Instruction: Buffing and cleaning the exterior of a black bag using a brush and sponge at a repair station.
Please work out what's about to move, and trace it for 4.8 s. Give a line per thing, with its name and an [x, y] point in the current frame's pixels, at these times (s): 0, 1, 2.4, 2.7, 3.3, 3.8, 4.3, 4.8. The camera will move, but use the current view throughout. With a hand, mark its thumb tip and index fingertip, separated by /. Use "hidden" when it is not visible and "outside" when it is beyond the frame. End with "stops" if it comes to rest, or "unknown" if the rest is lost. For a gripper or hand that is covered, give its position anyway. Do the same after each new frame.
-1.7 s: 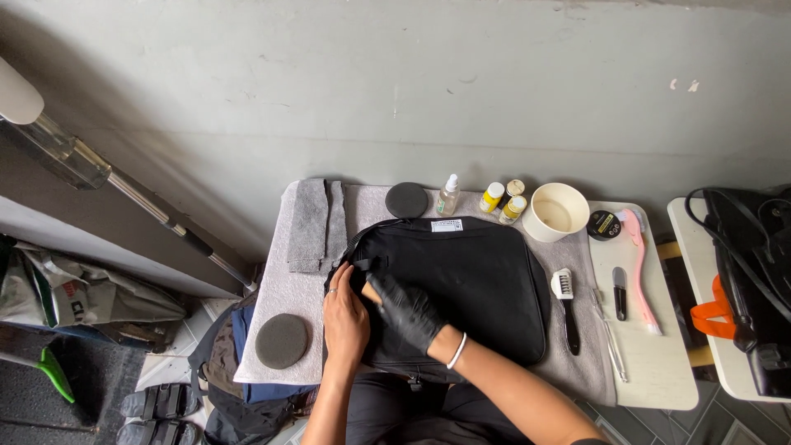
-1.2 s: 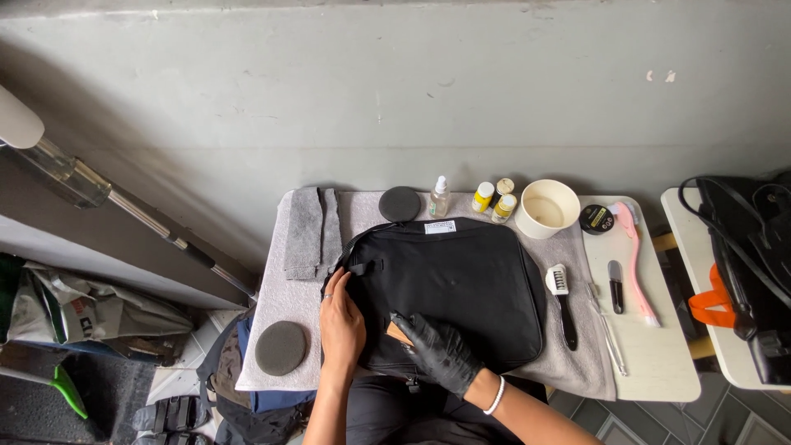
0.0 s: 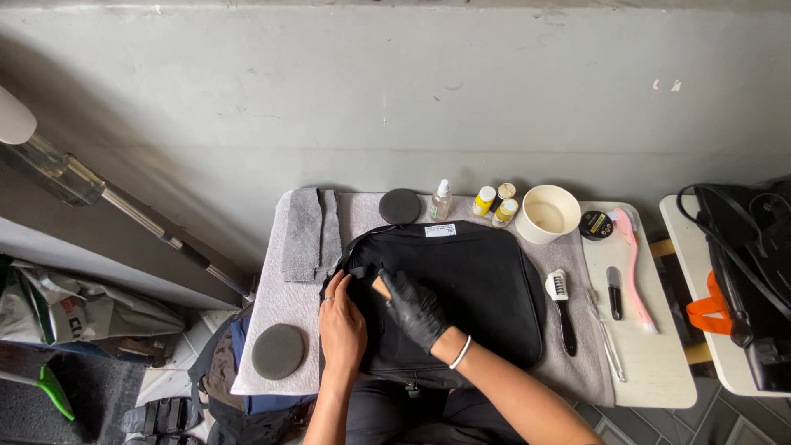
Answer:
wooden hand brush: [383, 288] [457, 322] [392, 321] [411, 332] [479, 299] [417, 264] [384, 320] [440, 335]
left hand: [347, 305]/[348, 277] [346, 304]/[353, 279] [347, 301]/[353, 278] [347, 301]/[353, 278] [348, 301]/[353, 278] [362, 296]/[353, 278] stops
right hand: [389, 294]/[379, 290] [457, 331]/[453, 305] [398, 333]/[386, 304] [415, 343]/[404, 313] [479, 311]/[478, 281] [428, 272]/[419, 270] [388, 330]/[379, 301] [443, 349]/[436, 316]

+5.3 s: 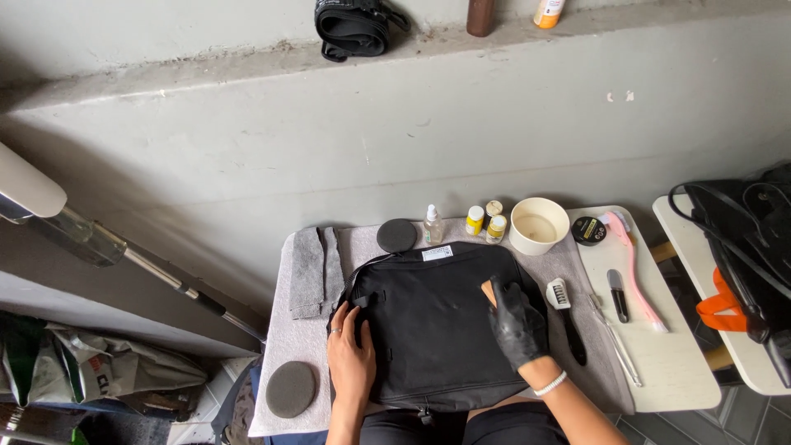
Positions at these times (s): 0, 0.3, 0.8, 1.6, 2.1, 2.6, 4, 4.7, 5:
wooden hand brush: [491, 294] [445, 282] [408, 353] [491, 305] [396, 362] [450, 291] [391, 285] [395, 383] [400, 363]
left hand: [365, 324]/[357, 309] [363, 323]/[355, 308] [362, 324]/[356, 309] [363, 326]/[357, 310] [360, 330]/[363, 315] [361, 332]/[365, 318] [354, 335]/[360, 314] stops
right hand: [492, 306]/[493, 278] [448, 295]/[446, 265] [417, 367]/[403, 335] [501, 313]/[489, 290] [405, 369]/[388, 349] [457, 300]/[442, 279] [399, 295]/[386, 272] [408, 387]/[385, 367] [411, 373]/[392, 351]

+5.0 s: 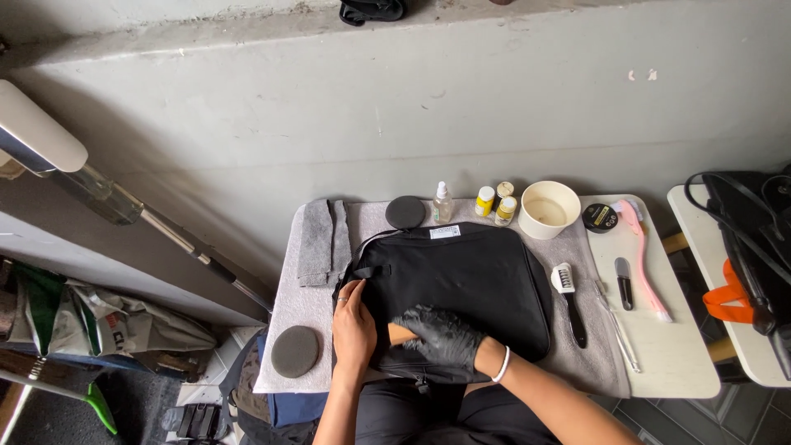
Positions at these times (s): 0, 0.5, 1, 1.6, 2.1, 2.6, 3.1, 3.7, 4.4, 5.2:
wooden hand brush: [402, 334] [386, 263] [395, 297] [429, 335] [409, 283] [426, 336] [421, 297] [418, 268] [440, 336] [429, 268]
left hand: [357, 304]/[365, 282] [359, 305]/[368, 284] [359, 303]/[365, 281] [360, 304]/[365, 281] [367, 295]/[369, 281] [368, 295]/[367, 280] [372, 295]/[368, 280] [386, 290]/[391, 272] [409, 287]/[390, 263] [406, 294]/[401, 270]
right hand: [412, 344]/[395, 322] [395, 269]/[381, 252] [405, 302]/[387, 284] [437, 343]/[420, 322] [419, 292]/[406, 271] [442, 343]/[420, 321] [429, 304]/[412, 285] [420, 277]/[413, 253] [446, 344]/[432, 321] [434, 280]/[422, 256]

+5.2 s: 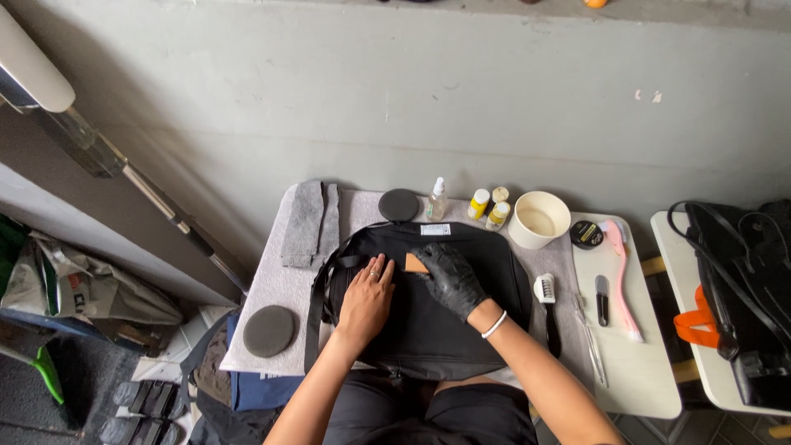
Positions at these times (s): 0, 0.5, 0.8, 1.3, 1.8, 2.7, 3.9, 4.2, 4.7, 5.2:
wooden hand brush: [418, 265] [428, 324] [436, 335] [434, 269] [438, 303] [455, 328] [459, 354] [463, 327] [463, 259] [472, 306]
left hand: [393, 287]/[391, 262] [394, 287]/[392, 261] [397, 288]/[392, 262] [417, 306]/[391, 266] [423, 312]/[392, 264] [427, 332]/[414, 274] [427, 330]/[414, 274] [424, 334]/[418, 293] [453, 368]/[430, 340] [451, 362]/[430, 338]
right hand: [421, 277]/[413, 252] [435, 333]/[423, 309] [443, 342]/[430, 319] [436, 277]/[426, 252] [442, 316]/[434, 289] [462, 343]/[453, 314] [464, 363]/[453, 335] [463, 338]/[458, 311] [475, 270]/[461, 243] [480, 317]/[471, 291]

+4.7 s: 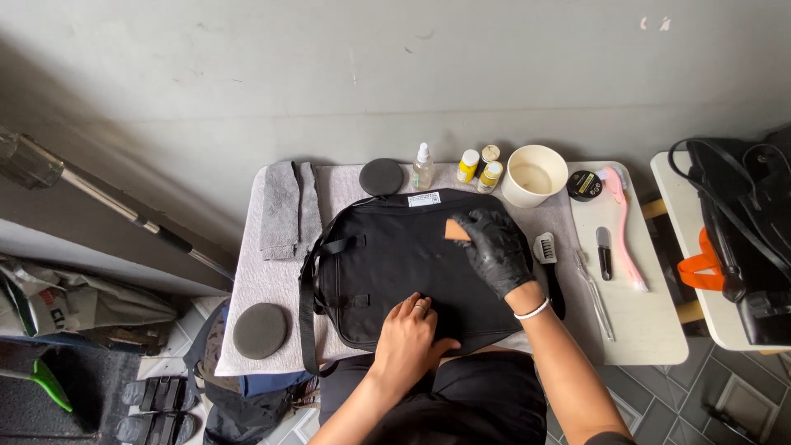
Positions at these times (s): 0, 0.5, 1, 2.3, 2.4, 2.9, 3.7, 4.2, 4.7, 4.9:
wooden hand brush: [459, 231] [472, 281] stops
left hand: [458, 345]/[431, 319] [455, 339]/[431, 317] [456, 347]/[439, 312] [433, 310]/[438, 307] stops
right hand: [472, 242]/[455, 215] [481, 291]/[470, 266] [461, 295]/[462, 265] [463, 286]/[466, 256] [463, 287]/[463, 257] stops

